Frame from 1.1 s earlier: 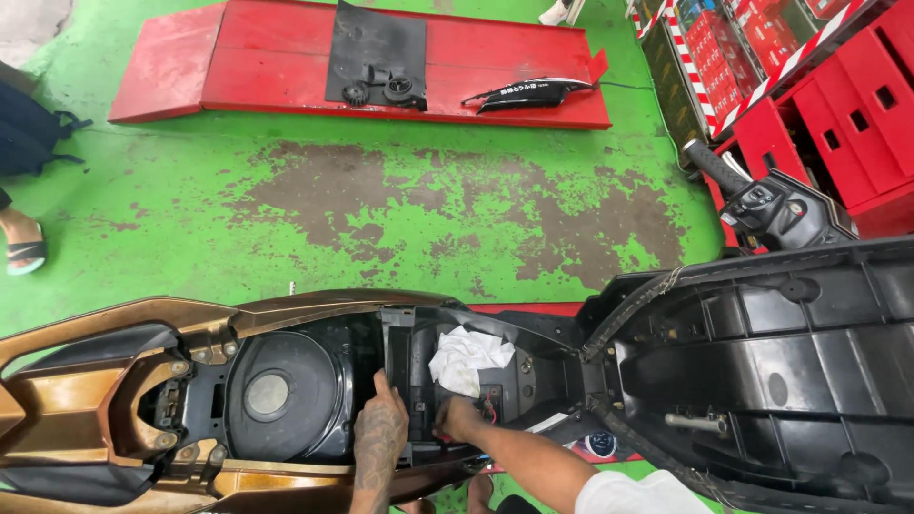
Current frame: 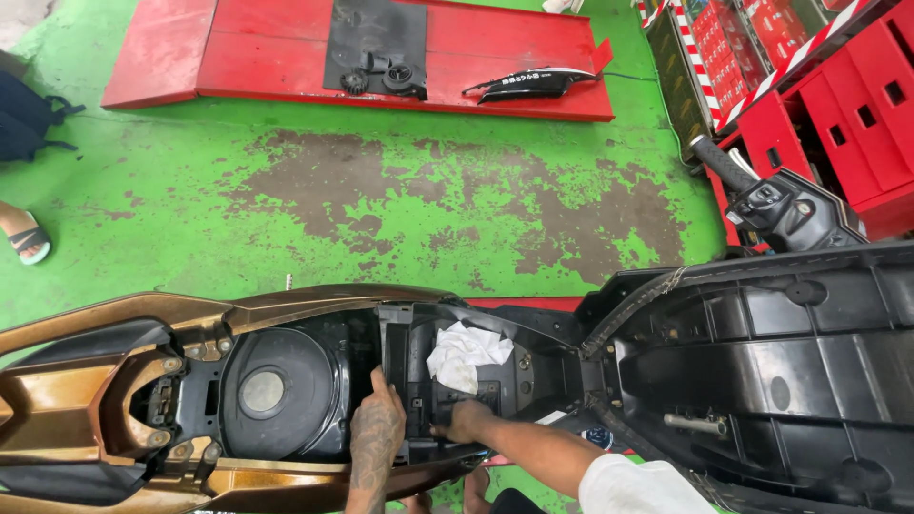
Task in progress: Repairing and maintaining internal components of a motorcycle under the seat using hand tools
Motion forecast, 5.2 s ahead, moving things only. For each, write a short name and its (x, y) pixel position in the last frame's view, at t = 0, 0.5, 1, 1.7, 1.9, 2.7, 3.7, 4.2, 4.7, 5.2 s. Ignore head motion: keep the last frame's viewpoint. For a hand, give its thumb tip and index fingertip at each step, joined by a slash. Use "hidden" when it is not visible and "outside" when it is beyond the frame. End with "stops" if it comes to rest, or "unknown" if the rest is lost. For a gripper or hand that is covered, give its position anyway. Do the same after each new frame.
right hand: (428, 432)/(459, 423) (448, 418)/(444, 430) (433, 443)/(440, 418) (427, 422)/(438, 411) (440, 429)/(431, 418) (429, 428)/(449, 418) (452, 441)/(431, 416) (430, 431)/(430, 428) (442, 421)/(447, 420) (443, 431)/(444, 417)

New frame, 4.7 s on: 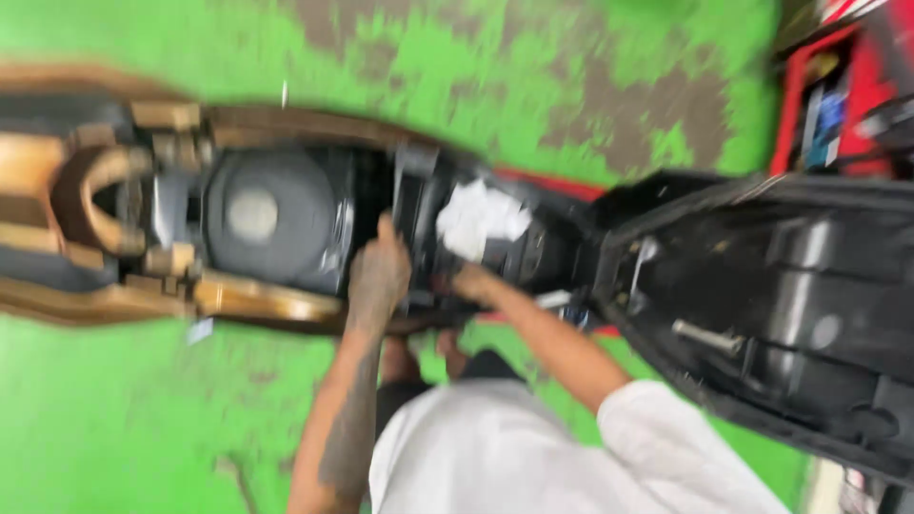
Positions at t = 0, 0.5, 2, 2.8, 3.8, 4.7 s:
black motorcycle seat: (793, 314) (793, 314) (793, 314) (793, 314) (793, 314) (833, 270)
black plastic storage compartment: (488, 243) (484, 242) (484, 247) (490, 254) (482, 257) (473, 260)
red battery cable: (441, 283) (439, 295) (433, 300) (425, 287) stops
left hand: (398, 241)/(393, 232) (396, 244)/(389, 224) (396, 249)/(387, 228) (398, 251)/(381, 229) (395, 246)/(379, 236) (381, 231)/(365, 217)
right hand: (442, 284)/(446, 283) (439, 292)/(442, 279) (431, 298)/(426, 278) (464, 316)/(470, 317) (664, 419)/(683, 415) outside

